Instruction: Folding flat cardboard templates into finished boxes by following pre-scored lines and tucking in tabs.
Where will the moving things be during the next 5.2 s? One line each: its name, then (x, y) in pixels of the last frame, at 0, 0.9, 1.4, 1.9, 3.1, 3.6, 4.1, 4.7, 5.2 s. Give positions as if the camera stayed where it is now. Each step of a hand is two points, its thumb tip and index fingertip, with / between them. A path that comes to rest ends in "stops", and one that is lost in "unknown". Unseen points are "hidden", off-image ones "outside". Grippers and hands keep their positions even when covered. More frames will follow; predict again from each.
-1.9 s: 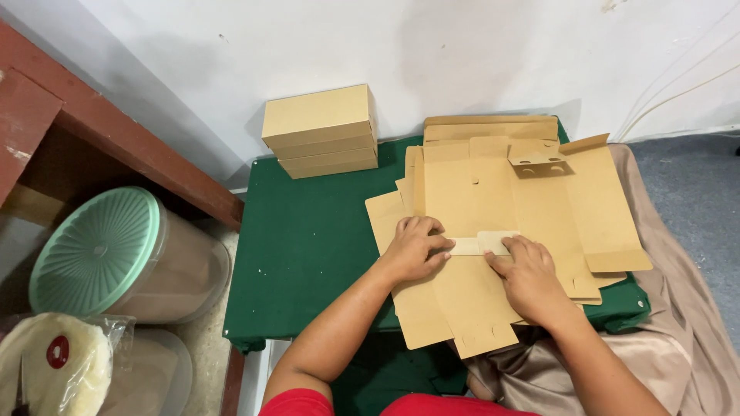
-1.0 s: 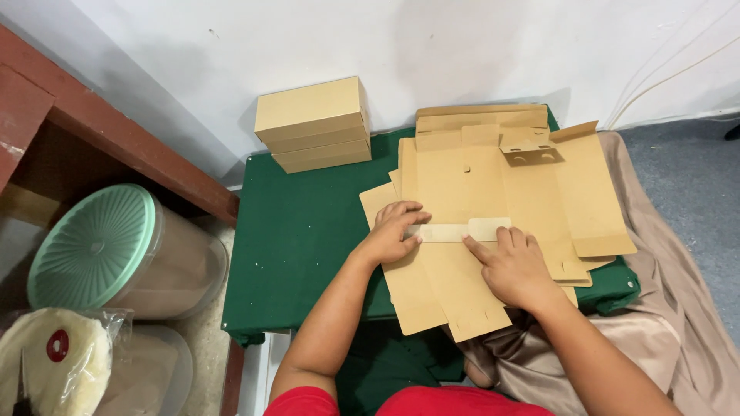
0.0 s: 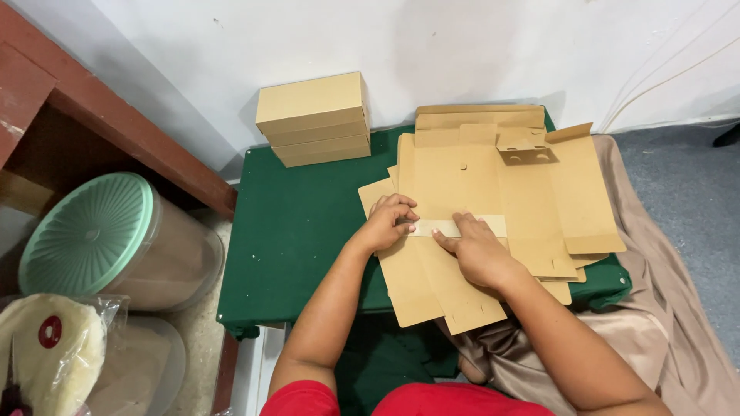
brown cardboard box template: (506, 190) (507, 191) (507, 191) (501, 189) (497, 186) (498, 187) (497, 186) (495, 186) (494, 180)
left hand: (415, 228)/(416, 221) (407, 230)/(420, 230) (421, 242)/(422, 230) (412, 230)/(414, 228) (499, 253)/(508, 226) (500, 254)/(507, 232) (500, 254)/(507, 233) (484, 239)/(489, 220) (463, 224)/(460, 218)
right hand: (463, 243)/(440, 234) (462, 256)/(439, 239) (541, 302)/(524, 246) (553, 243)/(542, 241) (550, 228)/(574, 198) (531, 228)/(559, 202) (512, 229)/(537, 195) (549, 224)/(547, 204) (558, 219)/(596, 197)

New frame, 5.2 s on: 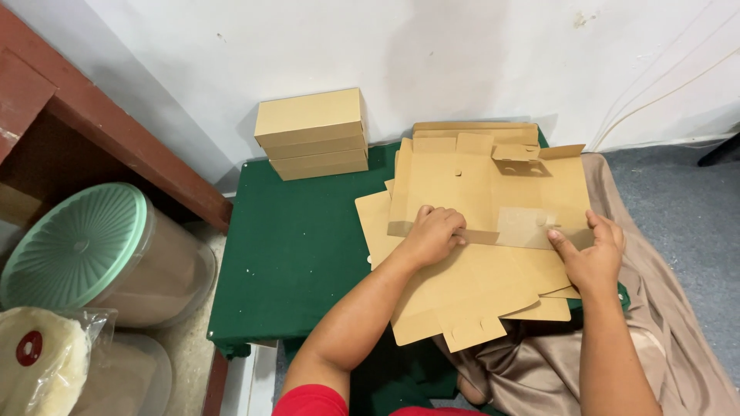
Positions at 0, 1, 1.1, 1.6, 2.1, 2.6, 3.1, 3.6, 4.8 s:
brown cardboard box template: (490, 195) (484, 196) (483, 196) (482, 195) (477, 197) (478, 203) (470, 198) stops
left hand: (460, 238)/(458, 233) (486, 267)/(502, 223) (488, 265)/(499, 219) (486, 264)/(495, 214) (492, 274)/(516, 238) (494, 278)/(503, 226) (495, 279)/(506, 230) (495, 278)/(498, 241) (493, 277)/(485, 263)
right hand: (554, 233)/(589, 213) (560, 258)/(552, 239) (561, 260)/(549, 238) (554, 255)/(555, 230) (533, 270)/(543, 234) (560, 238)/(597, 204) (538, 246)/(549, 228) stops

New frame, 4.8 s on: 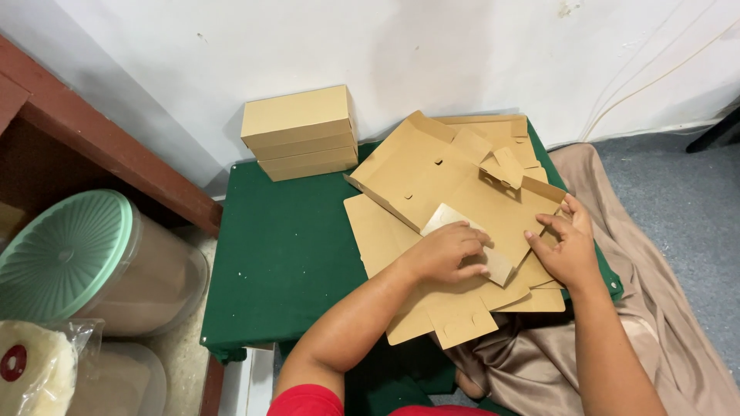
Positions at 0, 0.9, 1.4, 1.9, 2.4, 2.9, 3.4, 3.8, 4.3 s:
brown cardboard box template: (458, 193) (476, 198) (482, 196) (474, 201) (475, 199) (478, 198) (477, 193) (462, 187) (462, 187)
left hand: (488, 271)/(479, 256) (452, 239)/(453, 241) (400, 222)/(405, 224) (399, 257)/(428, 223) (424, 282)/(440, 232) (437, 273)/(417, 253) (438, 256)/(433, 246) (417, 218)/(404, 226) (412, 216)/(401, 192)
right hand: (529, 236)/(541, 220) (587, 221)/(590, 218) (587, 227)/(569, 230) (545, 255)/(521, 231) (528, 257)/(507, 236) (563, 235)/(564, 205) (574, 220)/(564, 213) (547, 229)/(537, 222) (531, 224)/(542, 234)

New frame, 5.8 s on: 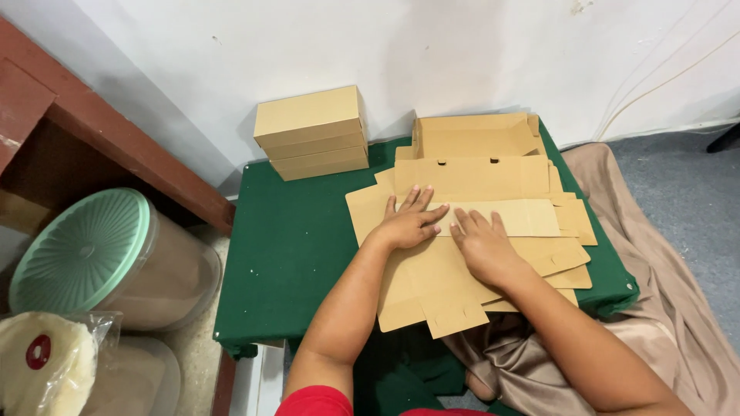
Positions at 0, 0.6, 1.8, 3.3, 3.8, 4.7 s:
brown cardboard box template: (474, 187) (474, 186) (484, 199) (474, 194) (474, 193) (480, 193)
left hand: (440, 229)/(446, 209) (448, 240)/(445, 206) (441, 233)/(438, 209) (414, 203)/(407, 180) (419, 212)/(432, 202) (440, 222)/(431, 190)
right hand: (463, 242)/(453, 227) (497, 232)/(503, 208) (526, 241)/(515, 240) (504, 202)/(508, 193) (501, 205)/(498, 194) (501, 226)/(492, 205)

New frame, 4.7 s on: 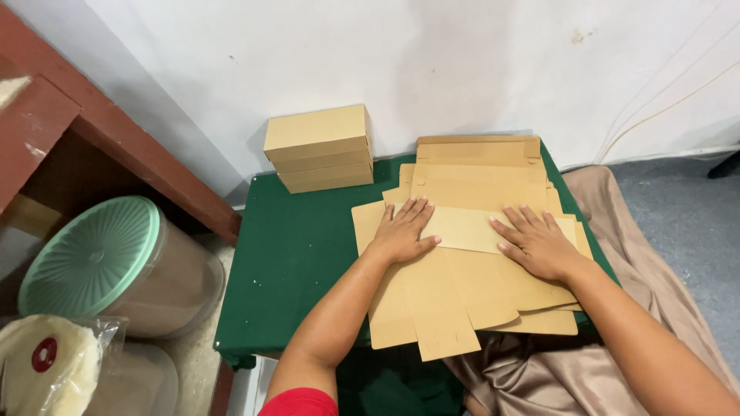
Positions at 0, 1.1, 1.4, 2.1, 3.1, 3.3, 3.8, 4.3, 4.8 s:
left hand: (439, 238)/(432, 207) (436, 233)/(432, 206) (435, 233)/(430, 205) (433, 230)/(429, 202) (436, 228)/(431, 198) (437, 226)/(431, 197) (439, 222)/(434, 194) (434, 233)/(426, 202) (432, 237)/(424, 204)
right hand: (498, 244)/(490, 223) (462, 252)/(446, 236) (497, 263)/(485, 239) (506, 257)/(500, 227) (503, 255)/(499, 227) (503, 255)/(500, 227) (505, 255)/(502, 225) (504, 258)/(499, 229) (503, 261)/(498, 232)

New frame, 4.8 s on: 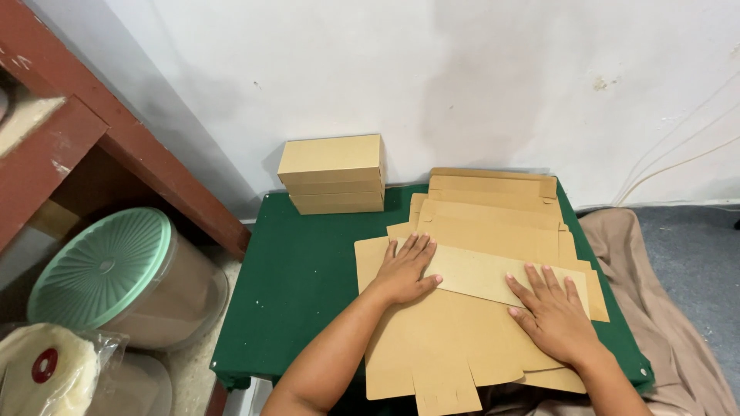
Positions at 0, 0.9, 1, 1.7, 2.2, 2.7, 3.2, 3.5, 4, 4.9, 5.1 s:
right hand: (512, 308)/(507, 276) (510, 308)/(506, 276) (510, 311)/(503, 279) (490, 291)/(481, 261) (499, 310)/(491, 274) (443, 322)/(443, 274) (504, 334)/(506, 292) (475, 326)/(481, 280) (467, 325)/(471, 280) stops

